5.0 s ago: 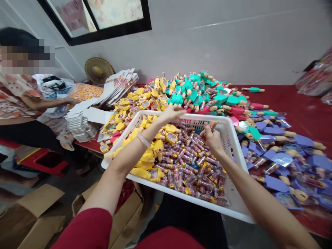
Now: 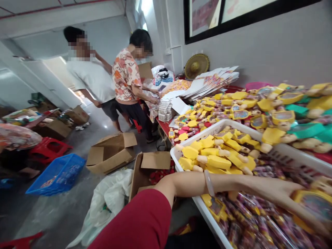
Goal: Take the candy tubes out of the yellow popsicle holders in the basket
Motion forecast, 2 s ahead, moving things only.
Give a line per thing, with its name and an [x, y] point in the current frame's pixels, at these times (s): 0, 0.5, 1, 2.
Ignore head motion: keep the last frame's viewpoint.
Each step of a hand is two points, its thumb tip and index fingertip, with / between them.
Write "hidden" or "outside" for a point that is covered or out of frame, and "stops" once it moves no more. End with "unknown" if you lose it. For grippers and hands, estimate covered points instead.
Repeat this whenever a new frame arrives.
yellow popsicle holder: hidden [322, 195] [300, 196] [308, 207]
candy tube with yellow cap: hidden outside [324, 224] [329, 229]

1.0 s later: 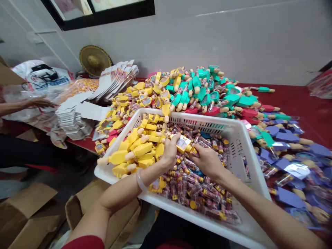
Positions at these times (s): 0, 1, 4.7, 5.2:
left hand: [180, 133]/[179, 137] [182, 138]/[180, 143] [165, 115]/[168, 120] [167, 132]/[164, 125]
right hand: [191, 153]/[191, 153] [202, 154]/[199, 156] [196, 149]/[196, 150] [195, 152]/[196, 154]

